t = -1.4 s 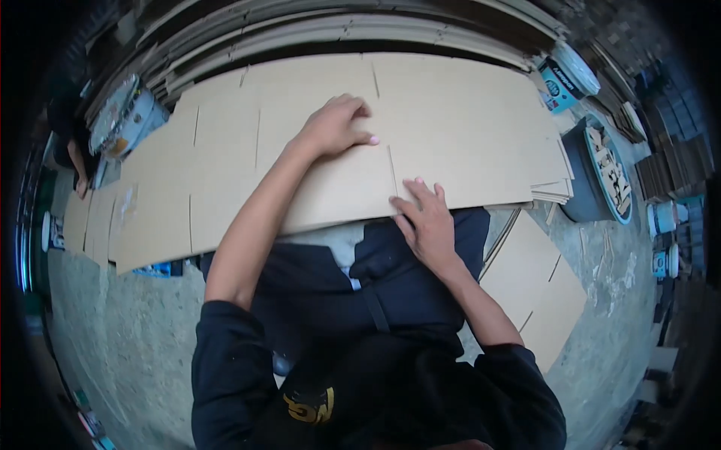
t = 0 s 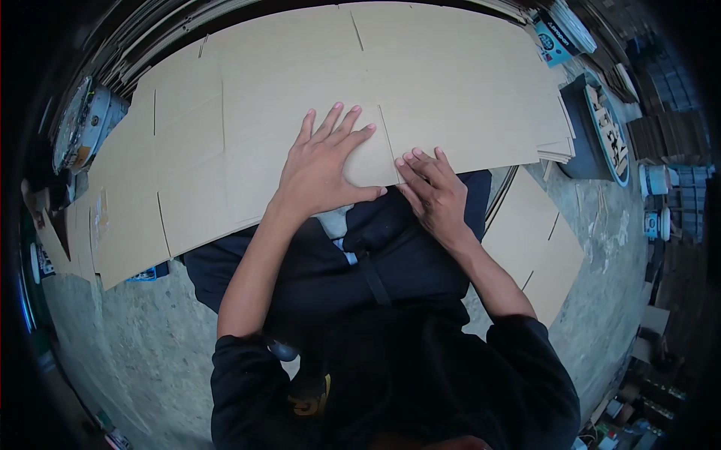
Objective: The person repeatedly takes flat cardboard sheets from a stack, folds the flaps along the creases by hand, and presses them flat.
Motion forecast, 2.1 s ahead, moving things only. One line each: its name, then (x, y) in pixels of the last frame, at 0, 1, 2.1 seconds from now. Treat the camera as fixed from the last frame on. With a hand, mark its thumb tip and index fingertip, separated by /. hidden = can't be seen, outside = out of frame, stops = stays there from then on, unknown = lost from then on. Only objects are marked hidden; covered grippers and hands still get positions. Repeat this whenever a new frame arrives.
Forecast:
large slotted cardboard sheet: (321, 96) (326, 94) (306, 98)
left hand: (376, 190)/(369, 128) (371, 191)/(372, 130) (374, 118)/(351, 105)

